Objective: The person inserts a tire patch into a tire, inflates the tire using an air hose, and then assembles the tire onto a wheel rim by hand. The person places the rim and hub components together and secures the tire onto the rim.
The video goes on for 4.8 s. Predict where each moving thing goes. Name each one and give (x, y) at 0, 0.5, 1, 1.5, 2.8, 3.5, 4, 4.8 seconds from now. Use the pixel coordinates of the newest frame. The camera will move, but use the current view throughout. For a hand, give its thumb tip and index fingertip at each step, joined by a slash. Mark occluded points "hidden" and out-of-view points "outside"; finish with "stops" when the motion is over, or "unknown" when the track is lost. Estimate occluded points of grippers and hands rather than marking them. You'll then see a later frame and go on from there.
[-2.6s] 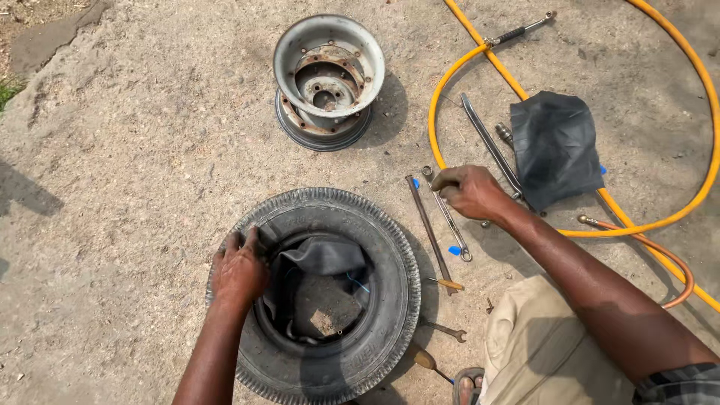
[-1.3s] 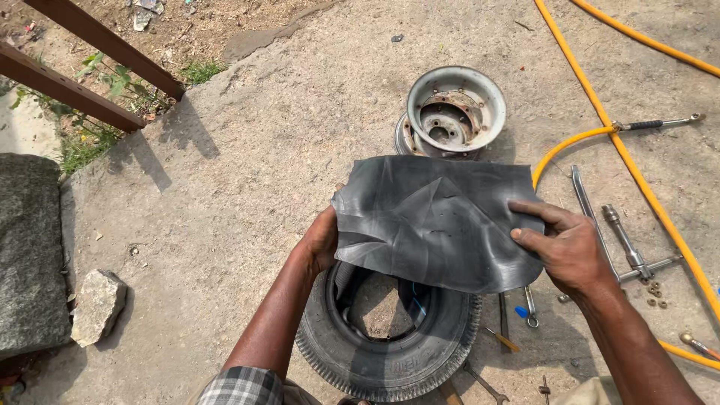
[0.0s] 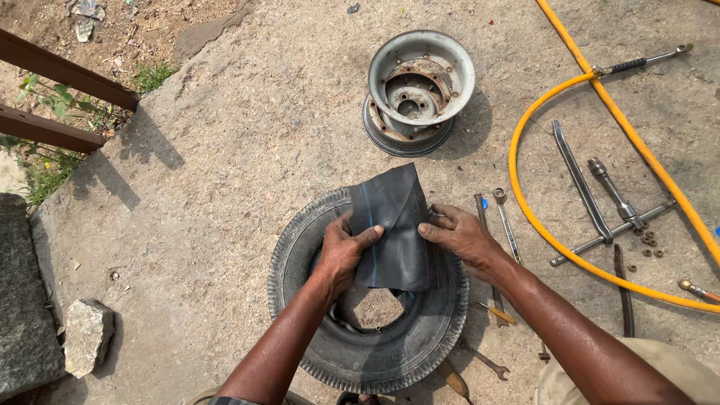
black rubber patch sheet: (391, 228) (398, 231) (401, 242) (388, 232) (366, 247) (334, 260) (372, 208) (318, 219)
left hand: (383, 229)/(375, 211) (376, 225)/(355, 209) (378, 231)/(376, 221) (377, 231)/(376, 223) (352, 240)/(357, 215) (346, 240)/(347, 202) (348, 214)/(350, 195) (344, 218)/(342, 211)
right hand: (420, 230)/(430, 206) (425, 230)/(429, 204) (426, 225)/(417, 208) (422, 242)/(421, 219) (410, 246)/(408, 235) (382, 237)/(368, 209) (413, 202)/(407, 182) (355, 241)/(370, 210)

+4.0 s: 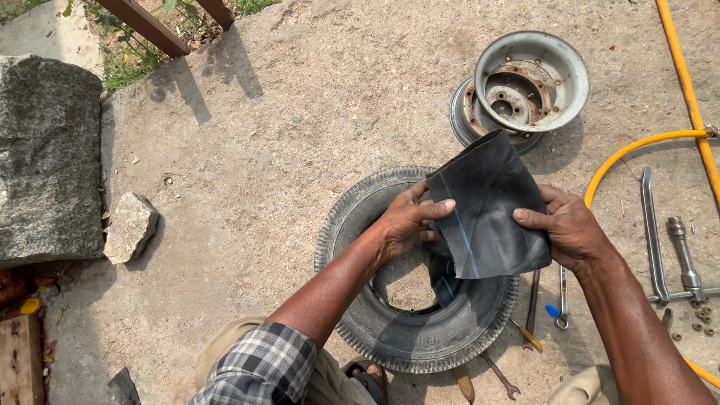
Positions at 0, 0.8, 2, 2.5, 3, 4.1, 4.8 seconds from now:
black rubber patch sheet: (489, 208) (441, 201) (464, 177) (416, 181) (397, 186) (417, 210) (386, 228)
black inner tube with blue stripe: (443, 279) (443, 279) (433, 229) (411, 226) (421, 234) (419, 261) (424, 273)
left hand: (451, 206)/(445, 187) (441, 208)/(436, 200) (395, 211)/(403, 210) (386, 214)/(398, 209) (380, 222)/(383, 213) (407, 268)/(403, 259) (353, 210)/(355, 197)
right hand: (515, 215)/(508, 194) (446, 233)/(465, 208) (491, 212)/(475, 186) (444, 215)/(424, 192) (427, 179)/(415, 170) (440, 200)/(430, 191) (400, 198)/(406, 169)

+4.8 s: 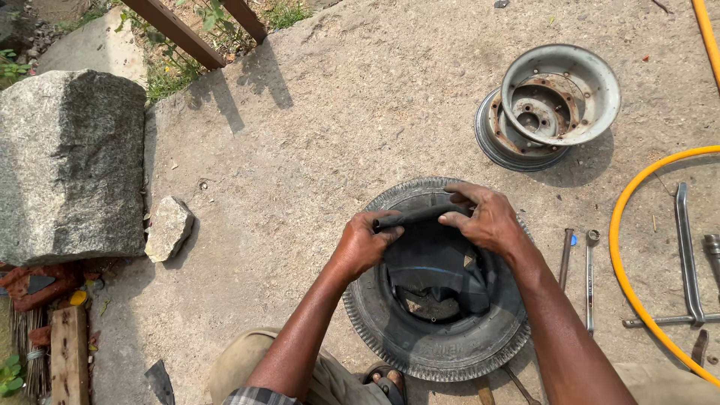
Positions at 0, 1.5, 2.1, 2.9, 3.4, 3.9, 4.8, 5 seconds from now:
black rubber patch sheet: (433, 247) (405, 245) (419, 238) (414, 248) (404, 241) (407, 235) (403, 232) (407, 229)
left hand: (403, 230)/(403, 216) (389, 235)/(385, 224) (394, 261)/(409, 228) (377, 253)/(370, 221) (375, 255)/(366, 225) (371, 257)/(365, 226) (365, 255)/(361, 223) (363, 255)/(360, 221)
right hand: (446, 219)/(452, 191) (431, 254)/(442, 232) (411, 251)/(405, 256) (410, 245)/(415, 254) (411, 231)/(418, 235) (409, 221)/(412, 227) (403, 217)/(410, 222) (403, 218)/(409, 225)

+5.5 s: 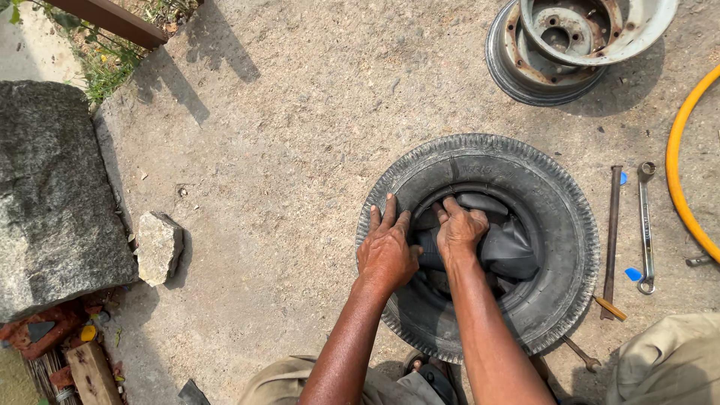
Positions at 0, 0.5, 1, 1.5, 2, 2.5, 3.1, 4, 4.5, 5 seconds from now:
left hand: (419, 255)/(406, 211) (418, 250)/(404, 209) (418, 253)/(403, 211) (423, 254)/(405, 211) (425, 254)/(406, 210) (421, 250)/(406, 208) (418, 252)/(405, 209) (420, 252)/(407, 211) (420, 249)/(407, 211) (416, 240)/(405, 205)
right hand: (449, 196)/(462, 201) (439, 196)/(443, 193) (444, 192)/(458, 196) (445, 194)/(454, 194) (452, 189)/(467, 178) (456, 184)/(455, 181) (455, 188)/(465, 183) (452, 215)/(488, 193) (442, 209)/(444, 201) (443, 204)/(448, 204)

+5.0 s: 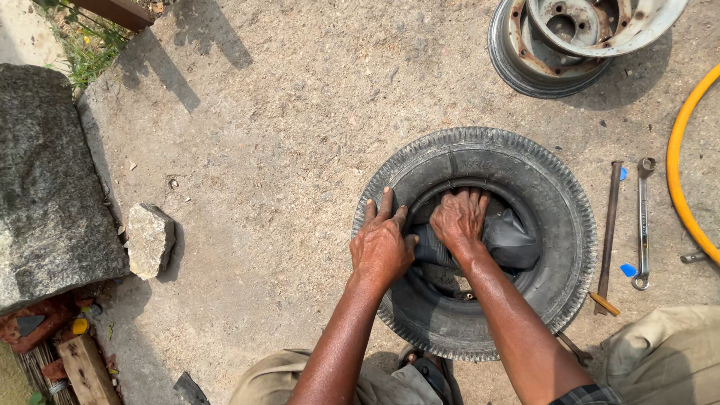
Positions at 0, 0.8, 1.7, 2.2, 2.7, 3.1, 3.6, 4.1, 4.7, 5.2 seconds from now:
black inner tube with blue stripe: (504, 243) (504, 243) (455, 252) (482, 249) (476, 237) (476, 232) (470, 218) (472, 219) (478, 221) (468, 208)
left hand: (414, 242)/(403, 205) (417, 223)/(410, 192) (417, 250)/(404, 218) (430, 258)/(435, 240) (412, 260)/(392, 193) (411, 258)/(391, 194) (400, 251)/(388, 190) (402, 237)/(388, 184) (455, 222)/(458, 228) (454, 195)/(446, 200)
right hand: (441, 203)/(447, 202) (453, 191)/(453, 181) (479, 260)/(477, 240) (473, 271)/(475, 269) (476, 245)/(461, 244) (442, 241)/(437, 238) (413, 212)/(422, 206) (421, 197)/(403, 194) (502, 258)/(504, 230) (483, 234)/(485, 196)

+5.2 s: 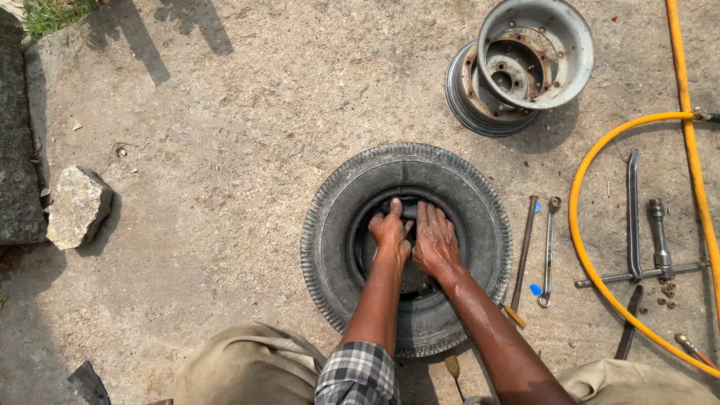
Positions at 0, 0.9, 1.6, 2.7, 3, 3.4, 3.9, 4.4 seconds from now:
black inner tube with blue stripe: (408, 211) (415, 209) (423, 207) (406, 203) (441, 229) hidden hidden hidden
left hand: (397, 193)/(389, 199) (414, 196)/(415, 208) (429, 198)/(426, 203) (400, 227)/(386, 196) (389, 225)/(378, 199) (384, 251)/(379, 242) (404, 311)/(398, 298) (406, 338)/(393, 285)
right hand: (418, 235)/(424, 201) (412, 251)/(421, 215) (468, 254)/(503, 209) (406, 246)/(412, 202) (409, 228)/(422, 195) (437, 269)/(443, 271) (547, 260)/(547, 237) (611, 402)/(612, 392)

